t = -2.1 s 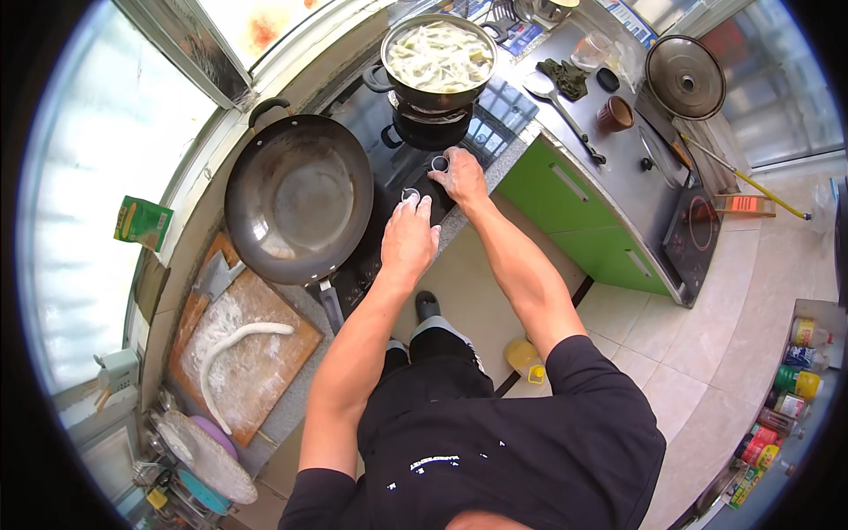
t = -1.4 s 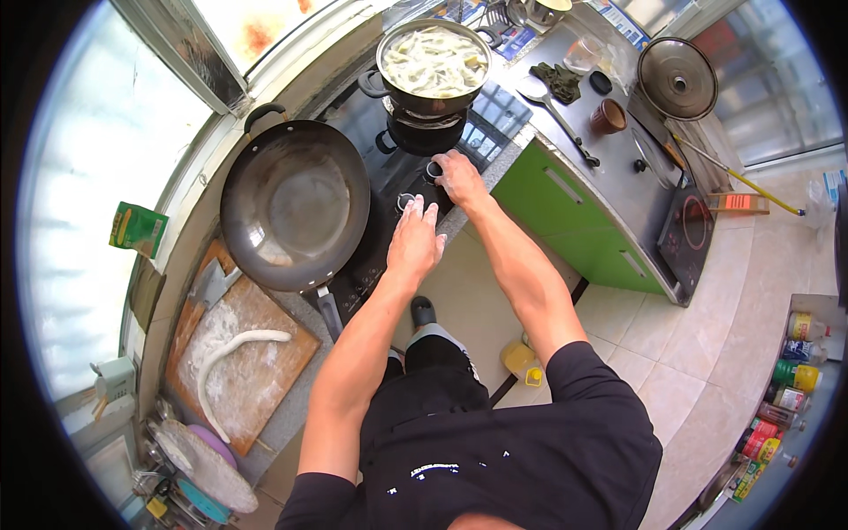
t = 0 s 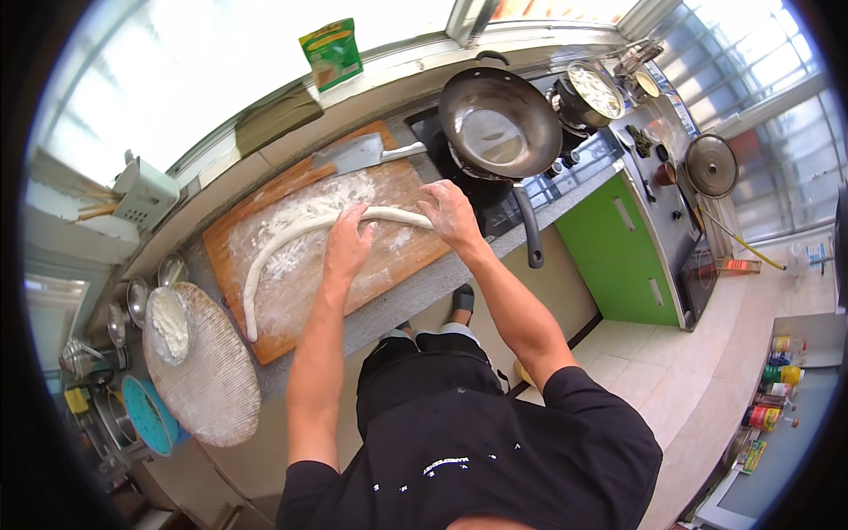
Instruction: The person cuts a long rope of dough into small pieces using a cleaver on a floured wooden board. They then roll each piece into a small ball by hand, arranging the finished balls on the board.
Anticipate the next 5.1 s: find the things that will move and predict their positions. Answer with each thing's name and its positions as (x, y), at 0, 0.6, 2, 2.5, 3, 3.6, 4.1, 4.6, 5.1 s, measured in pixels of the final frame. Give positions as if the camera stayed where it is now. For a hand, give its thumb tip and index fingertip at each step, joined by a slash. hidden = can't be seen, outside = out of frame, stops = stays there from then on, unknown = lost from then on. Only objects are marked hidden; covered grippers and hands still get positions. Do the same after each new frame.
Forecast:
long rope of white dough: (307, 225) (284, 238) (277, 281) (276, 278) stops
steel cleaver: (363, 154) (363, 154) (362, 154) (369, 169) (392, 198) (366, 216) (341, 210) (358, 220) (332, 217)
left hand: (371, 227)/(364, 205) (329, 241)/(328, 224) (339, 248)/(332, 240) (379, 242)/(367, 213) (352, 238)/(350, 224) (349, 231)/(348, 221) (348, 233)/(345, 224) (353, 243)/(350, 235) (347, 244)/(344, 237)
right hand: (420, 205)/(424, 190) (407, 216)/(401, 212) (396, 166)/(389, 151) (403, 194)/(398, 174) (408, 226)/(413, 212) (404, 242)/(408, 238) (377, 233)/(383, 232) (397, 245)/(403, 244) (366, 235)/(373, 234)

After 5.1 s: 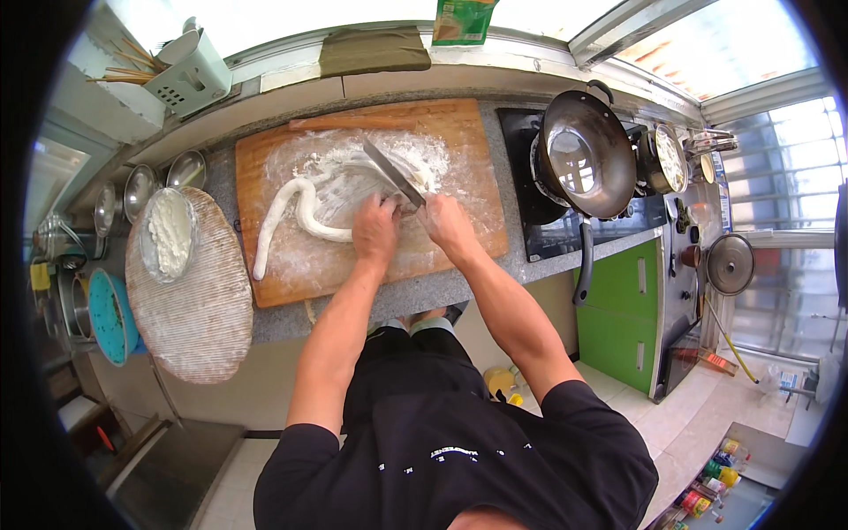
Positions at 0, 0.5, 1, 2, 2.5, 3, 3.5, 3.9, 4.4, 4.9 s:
long rope of white dough: (306, 216) (307, 213) (307, 211) (306, 212) (306, 205) (307, 202) (307, 198) (307, 197) (305, 194) (304, 191)
steel cleaver: (395, 176) (409, 185) (386, 180) (395, 192) (378, 164) (371, 185) (377, 173) (384, 196) (355, 170) (370, 200)
left hand: (398, 209)/(396, 200) (389, 194)/(383, 193) (389, 203)/(384, 195) (377, 206)/(376, 196) (353, 192)/(350, 187) (350, 189)/(347, 187) (362, 213)/(356, 200) (361, 216)/(359, 201) (339, 204)/(333, 200) (339, 202)/(337, 201)
right hand: (423, 209)/(428, 209) (443, 221)/(447, 220) (420, 211)/(426, 211) (433, 222)/(438, 223) (411, 198)/(414, 197) (413, 207)/(420, 208) (409, 205)/(416, 204) (424, 223)/(429, 221) (386, 201)/(391, 203) (412, 219)/(418, 219)

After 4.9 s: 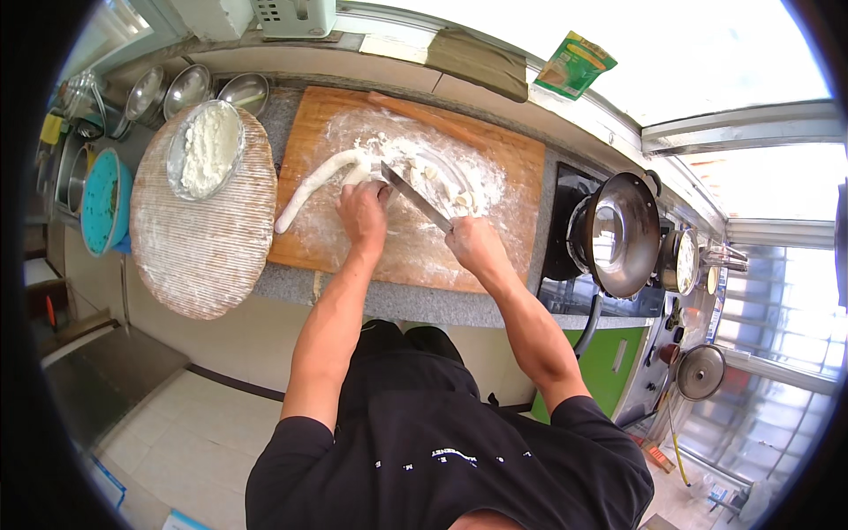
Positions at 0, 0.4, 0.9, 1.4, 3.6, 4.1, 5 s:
long rope of white dough: (355, 163) (353, 160) (358, 162) (358, 161) (350, 155) (350, 153) (331, 155)
steel cleaver: (417, 199) (405, 180) (465, 172) (456, 207) (438, 192) (404, 173) (405, 179)
left hand: (386, 189)/(383, 186) (387, 212)/(386, 193) (424, 202)/(428, 185) (420, 208)/(425, 200) (400, 200)/(403, 187) (395, 195)/(394, 184) (377, 165)/(368, 160)
right hand: (451, 233)/(455, 235) (432, 213)/(438, 216) (479, 218)/(482, 217) (476, 253)/(478, 251) (460, 236)/(462, 237) (431, 214)/(434, 216) (433, 219)/(435, 223)

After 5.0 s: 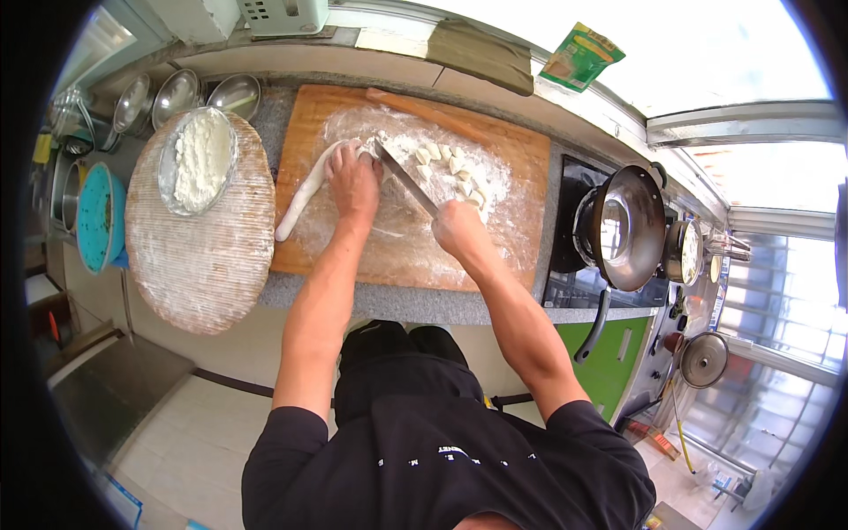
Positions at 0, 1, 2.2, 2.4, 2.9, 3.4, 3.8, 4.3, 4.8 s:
long rope of white dough: (329, 156) (331, 161) (317, 159) (315, 161) (316, 166) (316, 167) (315, 170) (307, 173) (305, 179)
steel cleaver: (407, 179) (429, 181) (407, 179) (399, 177) (408, 163) (411, 187) (404, 187) (405, 159) (394, 167)
left hand: (377, 165)/(368, 160) (394, 187)/(391, 170) (371, 161)/(364, 160) (367, 164)/(362, 163) (367, 181)/(369, 171) (372, 189)/(376, 183) (371, 189)/(375, 180) (360, 168)/(353, 157) (356, 153)/(351, 145)
right hand: (438, 219)/(440, 222) (460, 222)/(463, 223) (441, 223)/(441, 224) (431, 218)/(433, 222) (425, 208)/(432, 214) (440, 227)/(445, 230) (432, 229)/(437, 233) (426, 200)/(431, 206) (426, 210)/(428, 212)

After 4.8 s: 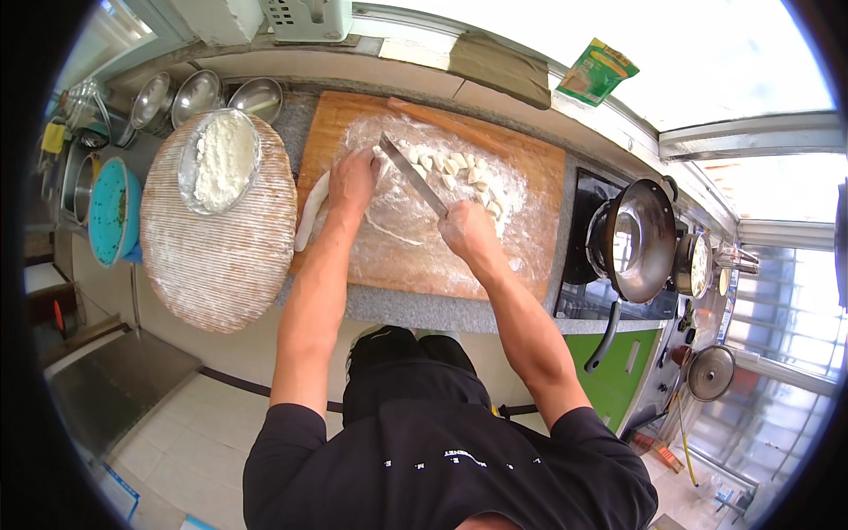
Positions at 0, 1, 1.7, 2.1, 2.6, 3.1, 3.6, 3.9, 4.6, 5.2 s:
long rope of white dough: (325, 184) (333, 216) (331, 215) (325, 211) (323, 212) (330, 219) (331, 218) (331, 214) (325, 214) (326, 225)
steel cleaver: (415, 176) (419, 182) (396, 184) (410, 177) (389, 178) (409, 191) (403, 203) (389, 184) (375, 187) (392, 206)
left hand: (377, 161)/(372, 152) (388, 208)/(386, 188) (385, 207)/(382, 189) (367, 179)/(360, 175) (366, 182)/(361, 174) (370, 217)/(376, 197) (372, 217)/(375, 200) (361, 209)/(354, 195) (356, 197)/(345, 185) (356, 221)/(358, 204)
right hand: (446, 219)/(447, 221) (451, 223)/(453, 225) (434, 218)/(438, 221) (444, 217)/(448, 221) (426, 211)/(428, 214) (444, 230)/(449, 234) (437, 236)/(442, 239) (422, 218)/(425, 221) (410, 216)/(417, 220) (428, 239)/(435, 242)

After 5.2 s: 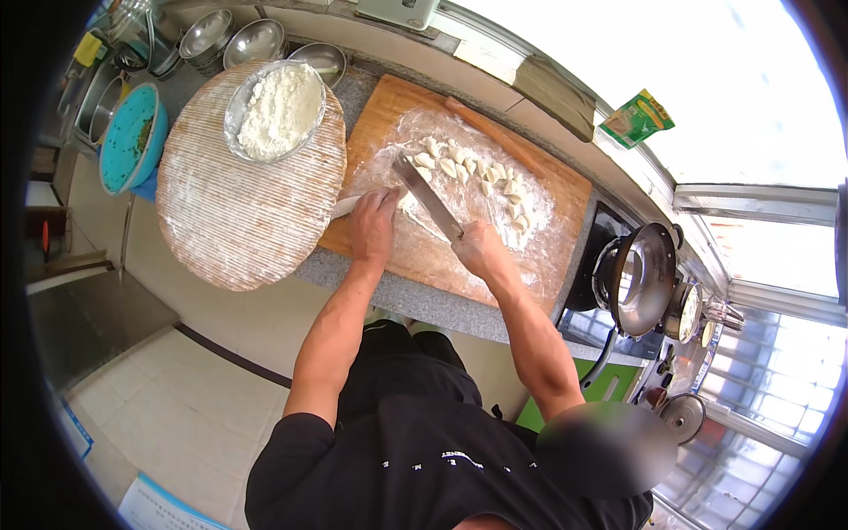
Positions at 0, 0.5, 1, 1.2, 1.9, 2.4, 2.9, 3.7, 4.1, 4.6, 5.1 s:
long rope of white dough: (358, 203) (356, 202) (359, 209) (357, 210) (382, 228) (458, 232) (473, 240) (473, 233) stops
steel cleaver: (428, 199) (408, 176) (431, 201) (425, 205) (446, 197) (548, 255) (545, 260) (531, 255) (522, 257) (531, 258) (523, 256)
left hand: (390, 205)/(395, 190) (389, 205)/(386, 184) (389, 196)/(381, 189) (388, 194)/(382, 191) (418, 235)/(424, 218) (494, 252)/(508, 241) (512, 231)/(501, 207) (497, 245)/(505, 237) stops
right hand: (458, 237)/(461, 242) (436, 216)/(439, 219) (462, 243)/(464, 246) (458, 243)/(458, 247) (465, 240)/(469, 245) (529, 292)/(524, 301) (528, 296)/(524, 301) stops

